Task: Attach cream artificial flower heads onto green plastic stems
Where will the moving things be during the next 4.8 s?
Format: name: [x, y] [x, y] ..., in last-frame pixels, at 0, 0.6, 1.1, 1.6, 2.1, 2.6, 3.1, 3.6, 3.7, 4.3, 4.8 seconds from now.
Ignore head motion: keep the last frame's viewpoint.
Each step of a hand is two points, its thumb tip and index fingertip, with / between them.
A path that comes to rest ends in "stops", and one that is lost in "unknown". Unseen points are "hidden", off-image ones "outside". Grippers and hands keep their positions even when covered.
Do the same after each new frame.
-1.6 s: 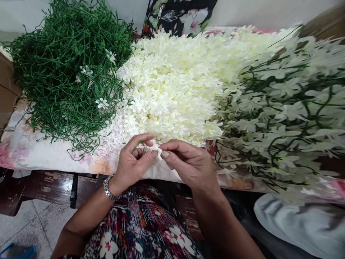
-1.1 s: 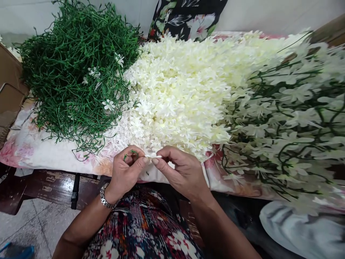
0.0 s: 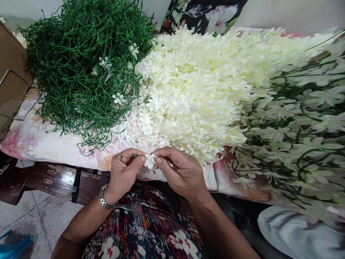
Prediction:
green plastic stem: [131, 155] [124, 153] [127, 154] [129, 158] [132, 159] [133, 158] [123, 154] [132, 157] stops
cream flower head: [150, 161] [141, 154] [145, 156] [147, 162] [145, 164] [147, 161] [137, 158] [147, 161] [148, 161] [147, 163] [146, 165]
cream flower head: [174, 164] [179, 163] hidden hidden hidden hidden hidden hidden hidden hidden [164, 168]
left hand: [146, 158]/[146, 158] [135, 152]/[137, 154] [140, 153]/[140, 154] [143, 160]/[145, 159] [147, 167]/[148, 161] [146, 165]/[148, 159] [132, 155]/[133, 154] [143, 159]/[144, 158] [144, 163]/[146, 160] [144, 165]/[145, 165] [143, 165]/[145, 164]
right hand: [156, 161]/[153, 157] [166, 155]/[162, 155] [155, 157]/[154, 148] [151, 162]/[150, 162] [149, 165]/[148, 166] [151, 165]/[150, 166] [164, 153]/[161, 146] [147, 165]/[149, 162] [148, 164]/[148, 164] [152, 165]/[147, 163] [150, 166]/[149, 167]

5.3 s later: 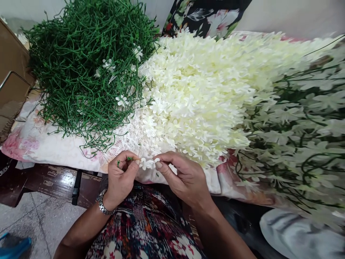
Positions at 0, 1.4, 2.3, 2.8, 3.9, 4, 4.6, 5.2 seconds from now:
green plastic stem: [128, 158] [120, 170] [122, 159] [134, 170] [135, 166] [138, 168] [139, 172] [141, 178]
cream flower head: [147, 163] [135, 169] [137, 158] [148, 160] [149, 167] [151, 169] [162, 170] [155, 167]
left hand: [138, 161]/[139, 163] [131, 169]/[131, 172] [131, 158]/[132, 160] [143, 166]/[148, 164] [145, 166]/[146, 167] [148, 168]/[148, 170] [147, 170]/[156, 165] [144, 170]/[152, 174]
right hand: [159, 165]/[155, 162] [143, 168]/[139, 167] [155, 159]/[152, 157] [153, 164]/[150, 163] [148, 183]/[152, 158] [151, 178]/[149, 160] [166, 173]/[163, 171] [163, 169]/[159, 171]

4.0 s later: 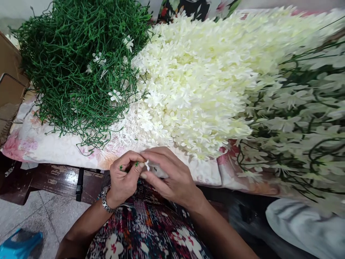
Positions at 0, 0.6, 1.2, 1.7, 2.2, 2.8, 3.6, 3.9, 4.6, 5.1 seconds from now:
green plastic stem: [134, 164] [134, 168] [138, 174] [139, 170] [140, 172] [132, 167] [132, 169] [135, 167] [138, 168] [131, 167]
cream flower head: [147, 165] [157, 165] [151, 162] [149, 159] [148, 159] [149, 161] [148, 160] [148, 159] [146, 160] [148, 164]
left hand: [143, 163]/[144, 165] [143, 165]/[151, 160] [141, 166]/[149, 169] [141, 163]/[145, 170] [142, 164]/[142, 174] [142, 163]/[147, 169] [140, 163]/[148, 168] [140, 164]/[147, 170] [139, 165]/[138, 174] [142, 164]/[148, 167]
right hand: [146, 174]/[143, 155] [161, 167]/[158, 166] [159, 164]/[155, 166] [153, 162]/[152, 164] [152, 161]/[150, 164] [151, 168]/[148, 161] [156, 166]/[148, 163] [154, 164]/[147, 163] [152, 163]/[147, 164] [156, 168]/[151, 166]

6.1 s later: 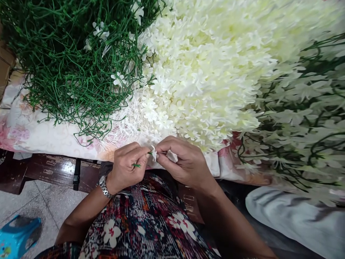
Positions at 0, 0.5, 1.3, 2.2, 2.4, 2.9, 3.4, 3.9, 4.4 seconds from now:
green plastic stem: [137, 164] [136, 161] [132, 156] [132, 152] [130, 152] [128, 148] [132, 149] [134, 151] [148, 158]
cream flower head: [154, 153] [152, 151] [146, 148] [149, 147] [147, 148] [150, 146] [151, 146] [153, 146] [160, 180]
cream flower head: [172, 155] [169, 155] hidden hidden hidden hidden hidden hidden [196, 162]
left hand: [147, 157]/[154, 153] [145, 154]/[151, 155] [142, 148]/[147, 153] [146, 145]/[149, 151] [145, 145]/[147, 154] [145, 146]/[145, 154] [147, 146]/[148, 155] [148, 147]/[152, 139] [151, 152]/[158, 142]
right hand: [160, 154]/[156, 155] [157, 152]/[154, 154] [151, 149]/[148, 149] [155, 148]/[152, 149] [152, 148]/[149, 149] [164, 154]/[160, 146] [158, 149]/[154, 149] [163, 153]/[157, 154] [176, 156]/[170, 152]

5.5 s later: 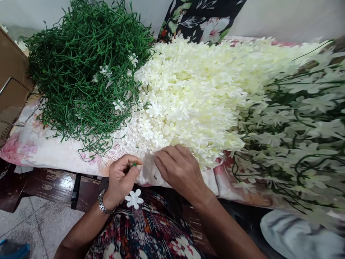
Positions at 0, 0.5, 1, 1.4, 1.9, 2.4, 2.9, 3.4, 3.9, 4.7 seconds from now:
green plastic stem: [134, 166] [130, 172] [113, 168] [121, 170] [128, 170] [130, 169] [129, 170] [134, 173] [140, 178] [141, 176]
cream flower head: [134, 199] [138, 208] [122, 199] [130, 203] [132, 206] [131, 205] [129, 207] [132, 207] [136, 212] [138, 210]
cream flower head: hidden hidden [127, 164] [137, 165] [143, 166] [142, 168] [143, 172] [143, 172] [150, 179] [155, 175]
left hand: [141, 165]/[142, 166] [141, 168]/[140, 174] [119, 164]/[122, 168] [129, 165]/[132, 168] [136, 169]/[139, 170] [140, 170]/[141, 168] [140, 171]/[141, 170] [142, 173]/[144, 172] [147, 176]/[148, 176] [146, 174]/[151, 176]
right hand: [159, 158]/[157, 159] [147, 180]/[142, 175] [144, 154]/[145, 157] [154, 172]/[152, 171] [151, 170]/[148, 170] [151, 174]/[148, 172] [148, 176]/[144, 174] [150, 178]/[145, 175] [153, 178]/[150, 176] [160, 176]/[159, 176]

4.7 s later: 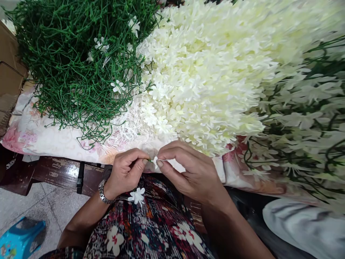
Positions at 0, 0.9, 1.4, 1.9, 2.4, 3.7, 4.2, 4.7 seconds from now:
green plastic stem: [141, 163] [149, 160] [149, 160] [147, 159] [148, 158] [145, 157] hidden hidden
cream flower head: [137, 196] [142, 191] [141, 192] [136, 193] [142, 191] [139, 191] [142, 187] [145, 182]
cream flower head: [155, 162] [154, 160] [155, 160] [155, 159] [153, 159] [152, 157] [153, 158] [150, 156]
right hand: [161, 162]/[160, 163] [160, 162]/[157, 162] [158, 162]/[155, 161] [161, 163]/[157, 162] [158, 161]/[153, 162] [162, 161]/[156, 157] [160, 160]/[155, 161] [156, 155]/[151, 158]

